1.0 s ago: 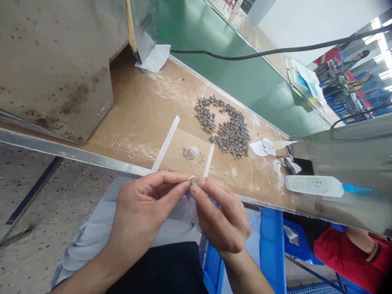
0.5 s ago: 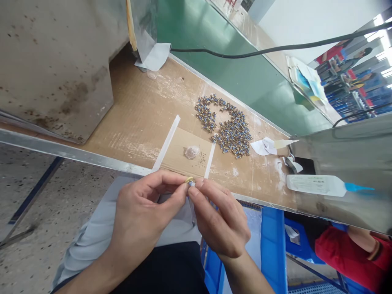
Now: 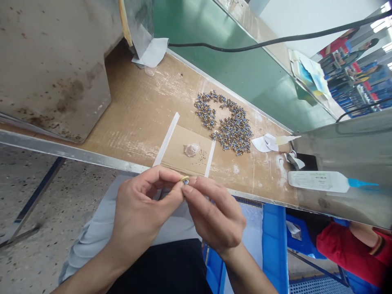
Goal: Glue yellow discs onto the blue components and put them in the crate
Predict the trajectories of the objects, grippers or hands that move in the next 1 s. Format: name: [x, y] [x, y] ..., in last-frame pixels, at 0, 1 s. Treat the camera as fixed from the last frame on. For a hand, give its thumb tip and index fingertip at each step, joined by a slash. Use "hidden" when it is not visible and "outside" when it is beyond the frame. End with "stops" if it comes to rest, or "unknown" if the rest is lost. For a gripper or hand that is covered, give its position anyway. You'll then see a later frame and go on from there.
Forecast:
small blue component with yellow disc: [186, 180] [194, 191]
left hand: [185, 185]/[185, 185] [194, 190]/[191, 191]
right hand: [193, 198]/[188, 190] [199, 188]/[197, 185]

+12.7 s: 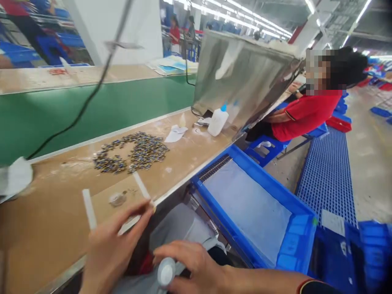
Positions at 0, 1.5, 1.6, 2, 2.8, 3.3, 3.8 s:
small white glue bottle: [166, 272] [164, 183] [158, 182] [140, 184] [128, 186] stops
right hand: [160, 291]/[151, 258] [160, 192]/[160, 178] [154, 190]/[151, 179] [142, 185]/[131, 181] [136, 180]/[122, 183] stops

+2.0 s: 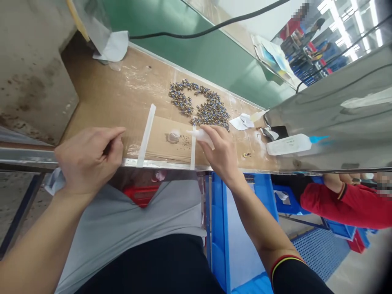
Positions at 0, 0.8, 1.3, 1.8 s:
small white glue bottle: [203, 136] [194, 130] stops
right hand: [203, 139]/[198, 127] [204, 130]/[192, 123] stops

